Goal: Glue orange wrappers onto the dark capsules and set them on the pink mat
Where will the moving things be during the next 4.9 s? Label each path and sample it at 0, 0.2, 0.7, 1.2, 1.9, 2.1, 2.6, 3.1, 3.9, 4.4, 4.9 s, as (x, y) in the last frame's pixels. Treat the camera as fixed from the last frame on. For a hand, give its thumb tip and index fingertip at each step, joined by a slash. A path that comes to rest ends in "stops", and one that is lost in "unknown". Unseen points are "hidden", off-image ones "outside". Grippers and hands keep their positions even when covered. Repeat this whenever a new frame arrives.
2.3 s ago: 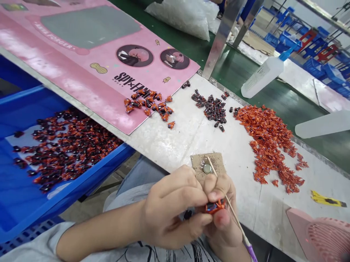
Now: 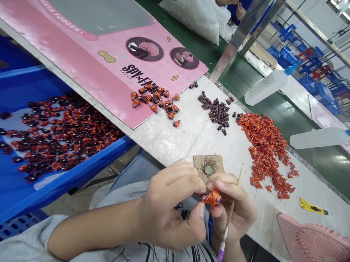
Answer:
wooden glue stick with purple end: (231, 213) (231, 210) (229, 204) (236, 206) (248, 216) (246, 214) (244, 217) (267, 244) (243, 194) (244, 186) (242, 186)
dark capsule with orange wrapper: (212, 198) (216, 190) (204, 175) (193, 173) (158, 119) (162, 119) stops
dark capsule: hidden hidden hidden hidden hidden hidden hidden (207, 106) (209, 168) (205, 167) (205, 168)
left hand: (198, 200)/(209, 207) (199, 198)/(214, 191) (201, 178)/(203, 173) (199, 171)/(197, 168) (152, 118)/(159, 121) (156, 110)/(165, 112) (203, 105)/(205, 107) (207, 106)/(206, 104) (215, 173)/(209, 160) (211, 168)/(205, 161) (209, 170)/(206, 162)
right hand: (214, 212)/(215, 186) (223, 201)/(213, 180) (219, 189)/(216, 168) (228, 185)/(220, 172) (240, 198)/(242, 192) (243, 198)/(245, 194) (246, 204)/(245, 198) (275, 229)/(272, 203) (225, 176)/(213, 179) (227, 172)/(215, 176) (220, 169)/(211, 173)

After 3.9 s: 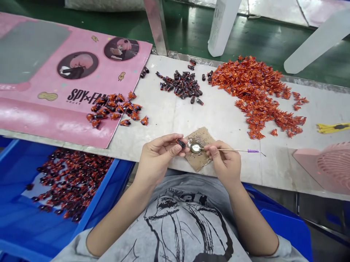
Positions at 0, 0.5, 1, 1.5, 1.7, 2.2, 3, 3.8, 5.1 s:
wooden glue stick with purple end: (235, 151) (231, 143) (224, 144) (229, 151) (226, 151) (225, 152) (226, 149) (223, 147) (261, 119)
left hand: (187, 146)/(181, 136) (186, 143)/(183, 139) (186, 145)/(183, 139) (185, 145)/(184, 138) (185, 145)/(183, 138) (186, 146)/(185, 139) (187, 145)/(185, 139) (188, 148)/(186, 142) (185, 145)/(185, 139)
right hand: (209, 143)/(203, 151) (206, 138)/(202, 148) (196, 139)/(190, 147) (202, 144)/(194, 151) (202, 146)/(199, 153) (197, 144)/(191, 152) (205, 143)/(200, 152) (201, 140)/(192, 147) (251, 107)/(249, 108)

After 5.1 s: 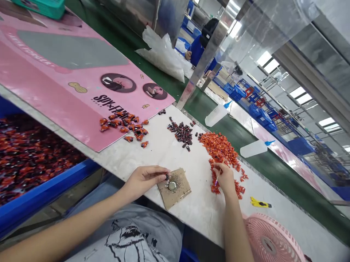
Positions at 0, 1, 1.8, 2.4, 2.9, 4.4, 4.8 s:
wooden glue stick with purple end: (218, 177) (205, 173) (226, 188) (200, 174) (203, 174) (189, 170) (193, 170)
dark capsule: (167, 177) (162, 184) (166, 181) (189, 161) (189, 152) (177, 157) (172, 156)
orange wrapper: hidden hidden (217, 169) (195, 160) (200, 153) hidden (175, 154)
left hand: (170, 178)/(170, 173) (161, 182)/(162, 178) (170, 179)/(169, 181) (196, 160)/(193, 163) (194, 148)/(192, 150) (166, 146)/(174, 159) (170, 148)/(165, 159)
right hand: (214, 166)/(213, 166) (204, 161)/(207, 158) (219, 168)/(213, 167) (195, 161)/(193, 156) (198, 154)/(200, 149) (177, 158)/(172, 154) (174, 161)/(170, 156)

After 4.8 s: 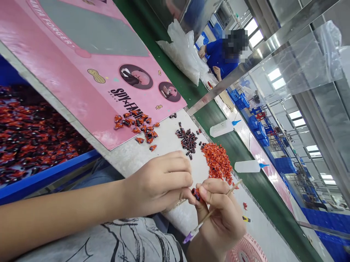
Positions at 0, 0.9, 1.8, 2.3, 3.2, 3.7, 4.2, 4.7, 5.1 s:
wooden glue stick with purple end: (212, 212) (201, 224) (195, 225) (196, 218) (198, 221) (202, 216) (203, 206) (192, 199) (196, 198)
dark capsule: (196, 194) (190, 207) (177, 216) (193, 213) (193, 210) (149, 159) (152, 162) stops
orange wrapper: (198, 192) hidden (175, 210) (191, 210) (193, 209) (150, 158) (154, 162) stops
dark capsule: hidden hidden hidden hidden hidden hidden hidden (172, 162) (164, 186)
left hand: (197, 189)/(190, 197) (184, 201)/(181, 213) (174, 214)/(169, 212) (188, 214)/(174, 211) (190, 213)/(187, 212) (145, 158)/(147, 156) (189, 155)/(190, 153) (172, 159)/(179, 161) (166, 188)/(169, 184)
right hand: (193, 193)/(195, 195) (185, 198)/(184, 203) (167, 225)/(184, 200) (177, 218)/(185, 204) (189, 212)/(189, 203) (202, 206)/(187, 194) (192, 194)/(186, 195) (177, 192)/(172, 197) (186, 191)/(180, 194)

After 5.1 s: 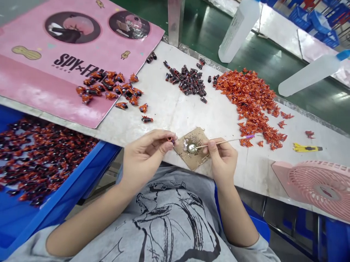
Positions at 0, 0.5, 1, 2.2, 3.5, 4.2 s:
wooden glue stick with purple end: (227, 141) (236, 157) (235, 163) (223, 144) (223, 151) (223, 151)
dark capsule: (171, 140) (185, 154) (184, 156) (179, 152) (180, 157) (184, 159)
left hand: (176, 141)/(176, 135) (191, 153)/(189, 144) (190, 155)/(187, 146) (184, 151)/(180, 143) (183, 156)/(180, 150) (187, 160)/(183, 153)
right hand: (208, 137)/(203, 145) (205, 151)/(196, 155) (198, 156)/(188, 160) (202, 142)/(196, 148) (194, 150)/(186, 155) (198, 150)/(187, 155)

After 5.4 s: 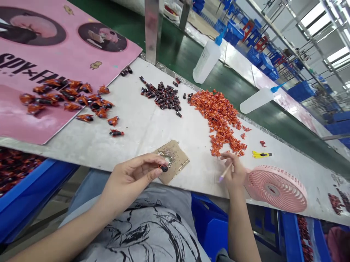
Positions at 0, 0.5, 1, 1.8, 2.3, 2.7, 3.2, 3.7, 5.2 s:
wooden glue stick with purple end: (226, 170) (216, 162) (238, 164) (210, 182) (197, 186) (190, 183) (191, 179) (181, 182) (212, 174)
dark capsule: (164, 168) (200, 154) (215, 149) (196, 160) (187, 167) (176, 169) (180, 166) (175, 162) hidden
orange wrapper: hidden (215, 152) (224, 148) (198, 160) (189, 167) (185, 166) (181, 165) (177, 160) hidden
left hand: (166, 169)/(163, 164) (205, 156)/(200, 151) (218, 150)/(215, 146) (193, 159)/(198, 158) (179, 159)/(191, 164) (164, 158)/(184, 171) (177, 156)/(170, 174) (178, 156)/(175, 160) (131, 93)/(139, 91)
right hand: (228, 156)/(223, 156) (212, 152)/(210, 152) (223, 149)/(225, 148) (198, 165)/(198, 160) (186, 168)/(186, 167) (180, 164)/(172, 171) (180, 164)/(175, 162) (164, 165)/(173, 158) (206, 155)/(208, 146)

